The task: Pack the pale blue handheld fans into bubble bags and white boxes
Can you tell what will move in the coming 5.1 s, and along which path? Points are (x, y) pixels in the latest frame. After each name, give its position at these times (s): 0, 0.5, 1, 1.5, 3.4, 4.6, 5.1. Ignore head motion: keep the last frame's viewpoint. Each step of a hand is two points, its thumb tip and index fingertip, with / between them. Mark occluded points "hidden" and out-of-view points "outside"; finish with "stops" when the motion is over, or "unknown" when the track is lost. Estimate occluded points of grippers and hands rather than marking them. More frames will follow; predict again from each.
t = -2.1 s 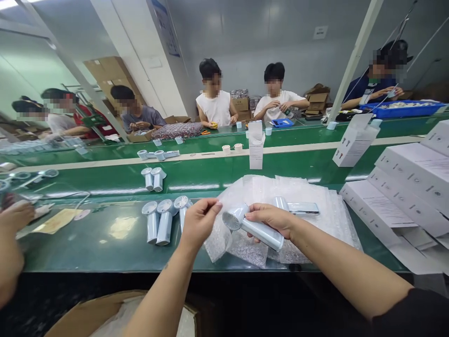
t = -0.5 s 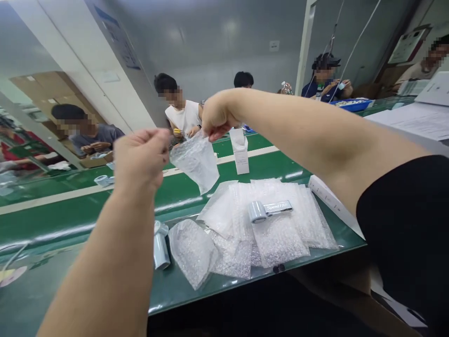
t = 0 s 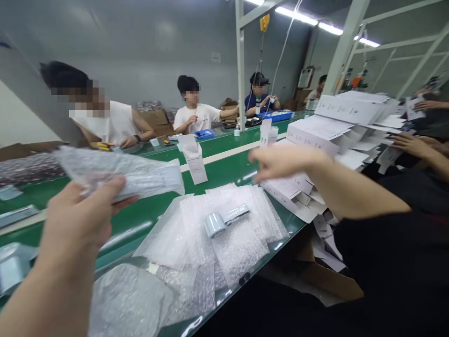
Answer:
pale blue handheld fan: (133, 180) (135, 182) outside (106, 174) hidden hidden hidden
bubble bag: (121, 175) (121, 177) outside (103, 170) hidden hidden hidden
white box: (274, 185) (270, 174) (149, 178) (133, 205) (127, 194) stops
pale blue handheld fan: outside outside outside outside (79, 235) (168, 255) (193, 258)
left hand: (132, 179)/(117, 175) (129, 185)/(110, 184) (21, 157)/outside (80, 176)/(91, 170) (100, 240)/(88, 245) (143, 246)/(153, 241) (136, 249)/(144, 245)
right hand: (267, 189)/(272, 177) (282, 187)/(277, 182) (158, 168)/(158, 181) (138, 193)/(134, 193) (126, 196)/(115, 172) (162, 251)/(153, 254) (192, 256)/(171, 251)

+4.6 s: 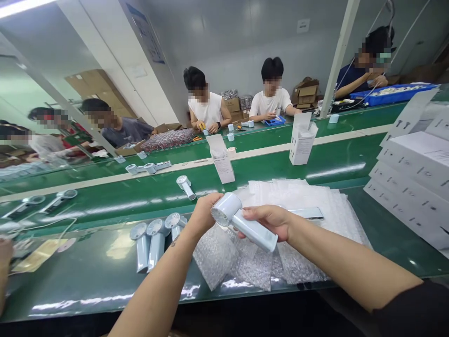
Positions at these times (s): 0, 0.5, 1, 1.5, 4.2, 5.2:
pale blue handheld fan: (244, 223) (268, 235) (269, 237) (278, 237) hidden (277, 111)
bubble bag: (216, 251) (223, 252) (233, 253) (249, 221) hidden (268, 108)
white box: hidden hidden hidden hidden (307, 163) (291, 144)
left hand: (224, 207)/(230, 206) (224, 208)/(228, 207) (234, 219)/(234, 216) (247, 231)/(253, 228) unknown
right hand: (244, 219)/(233, 216) (271, 236)/(248, 221) (266, 231)/(258, 216) (272, 231)/(266, 216) (298, 146)/(305, 160) (277, 146)/(278, 124)

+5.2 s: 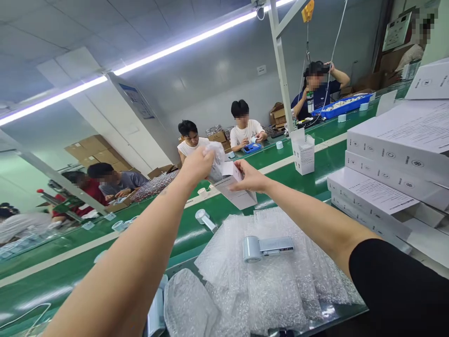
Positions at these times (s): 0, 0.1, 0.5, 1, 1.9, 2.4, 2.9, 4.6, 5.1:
bubble bag: (215, 160) (211, 156) (183, 187) (171, 201) hidden hidden hidden hidden hidden
white box: (236, 188) (231, 186) (209, 200) (193, 208) (231, 187) stops
pale blue handheld fan: (206, 221) (206, 221) (206, 221) (206, 221) (193, 226) outside outside hidden outside
bubble bag: (189, 304) (189, 304) (189, 304) (189, 304) (184, 316) (192, 336) (204, 299) hidden outside
white box: hidden hidden hidden hidden hidden hidden hidden (386, 221) (281, 230)
left hand: (214, 150)/(212, 154) (206, 150)/(202, 151) (186, 192)/(181, 203) (164, 215)/(167, 213) outside outside outside unknown
right hand: (230, 189)/(232, 167) (225, 189)/(227, 162) (192, 214)/(178, 173) (169, 216)/(173, 188) (194, 232)/(192, 228) outside outside/(229, 327) (365, 230)/(380, 214) (313, 246)/(302, 242)

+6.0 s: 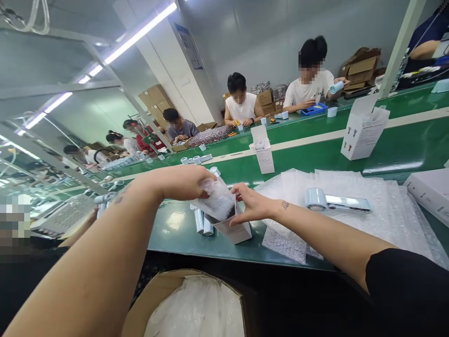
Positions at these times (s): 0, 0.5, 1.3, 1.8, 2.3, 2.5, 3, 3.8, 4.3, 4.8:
white box: (233, 223) (247, 219) (234, 149) (254, 149) stops
pale blue handheld fan: (203, 176) (203, 176) (221, 175) (221, 169) (301, 195) (306, 236) (277, 240) (292, 251) (292, 254) (296, 250)
bubble bag: hidden hidden hidden hidden (270, 199) (271, 192) (244, 216) (255, 222) (265, 230) (266, 220)
left hand: (204, 196)/(210, 197) (226, 203)/(233, 196) (225, 174)/(224, 176) (223, 166)/(222, 173) (252, 195)/(260, 197) (252, 198)/(261, 191) (257, 219)/(258, 224) (262, 226)/(263, 227) (266, 251)/(271, 249) (265, 245)/(261, 234)
right hand: (232, 226)/(231, 198) (234, 223)/(225, 190) (237, 158)/(239, 142) (234, 158)/(238, 167) (296, 175)/(287, 182) (297, 218)/(288, 227) (276, 229)/(265, 221) (290, 245)/(278, 240) (285, 243)/(284, 236) (291, 236)/(290, 234)

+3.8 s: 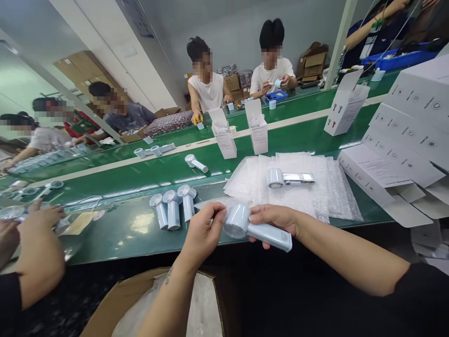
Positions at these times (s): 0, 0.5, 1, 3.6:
bubble bag: (217, 208) (227, 214) (230, 204) hidden
white box: (370, 175) (370, 175) (370, 175) (220, 183)
left hand: (224, 210)/(226, 212) (228, 233)/(232, 230) (230, 228)/(226, 219) unknown
right hand: (251, 223)/(242, 221) (246, 222)/(247, 216) (252, 215)/(252, 213) (233, 164)/(231, 174)

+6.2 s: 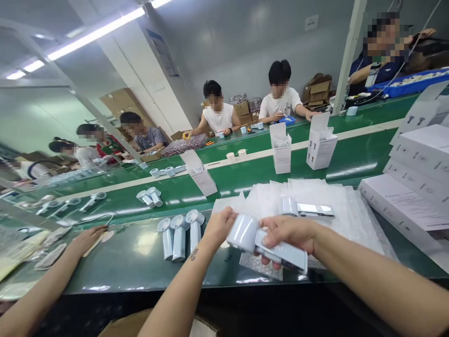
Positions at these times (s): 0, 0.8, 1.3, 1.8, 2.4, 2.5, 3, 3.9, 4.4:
pale blue handheld fan: (267, 243) (273, 263) (270, 261) (272, 260) (250, 239) (246, 234) (228, 236) hidden hidden
bubble bag: (228, 211) (237, 212) (236, 235) (225, 251) (221, 233) (221, 231) (218, 221) hidden hidden
white box: (396, 211) (396, 211) (396, 211) (396, 211) (396, 211) (396, 211) (396, 211) (397, 169) (397, 144)
left hand: (234, 215)/(235, 219) (239, 251)/(246, 244) (241, 257)/(243, 255) (255, 257)/(257, 253) (241, 244)/(240, 239) (238, 243)/(232, 231) (232, 240)/(226, 229) unknown
right hand: (265, 241)/(250, 235) (263, 262)/(259, 233) (262, 250)/(261, 240) (258, 248)/(257, 236) (246, 219)/(244, 218) unknown

